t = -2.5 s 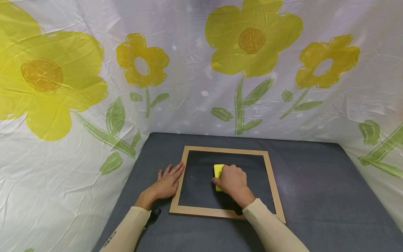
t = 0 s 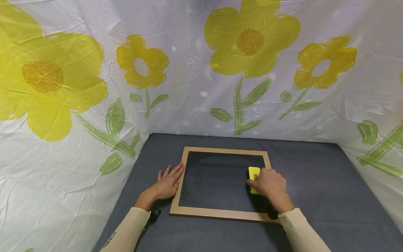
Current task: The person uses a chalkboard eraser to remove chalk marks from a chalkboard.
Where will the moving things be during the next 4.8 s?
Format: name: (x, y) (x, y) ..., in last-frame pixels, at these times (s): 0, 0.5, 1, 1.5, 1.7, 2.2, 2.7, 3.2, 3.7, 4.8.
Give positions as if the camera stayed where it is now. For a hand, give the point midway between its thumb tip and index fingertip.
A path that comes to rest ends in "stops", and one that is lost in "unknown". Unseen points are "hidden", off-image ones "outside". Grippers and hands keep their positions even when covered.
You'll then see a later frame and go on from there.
yellow chalkboard eraser: (255, 180) (262, 181) (264, 182) (262, 181) (260, 181) (250, 180) (243, 180) (234, 179) (227, 179) (210, 178)
right hand: (252, 181) (258, 181) (261, 182) (257, 183) (254, 183) (245, 181) (237, 181) (228, 180) (221, 180) (204, 179)

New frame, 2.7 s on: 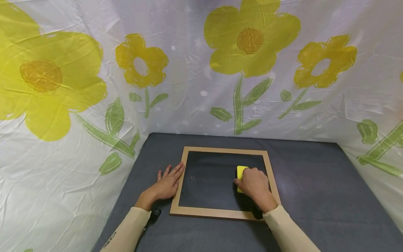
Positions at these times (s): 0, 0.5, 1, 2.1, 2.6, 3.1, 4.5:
yellow chalkboard eraser: (242, 179) (234, 179) (227, 179) (210, 177) (201, 176) (198, 176) (196, 183)
right hand: (237, 180) (228, 180) (221, 179) (204, 179) (196, 178) (193, 178) (194, 184)

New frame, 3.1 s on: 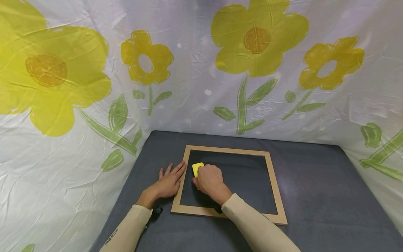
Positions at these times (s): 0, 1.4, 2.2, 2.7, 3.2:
yellow chalkboard eraser: (200, 175) (198, 183) (231, 162) (286, 157) (291, 176)
right hand: (195, 177) (196, 183) (228, 163) (283, 156) (290, 175)

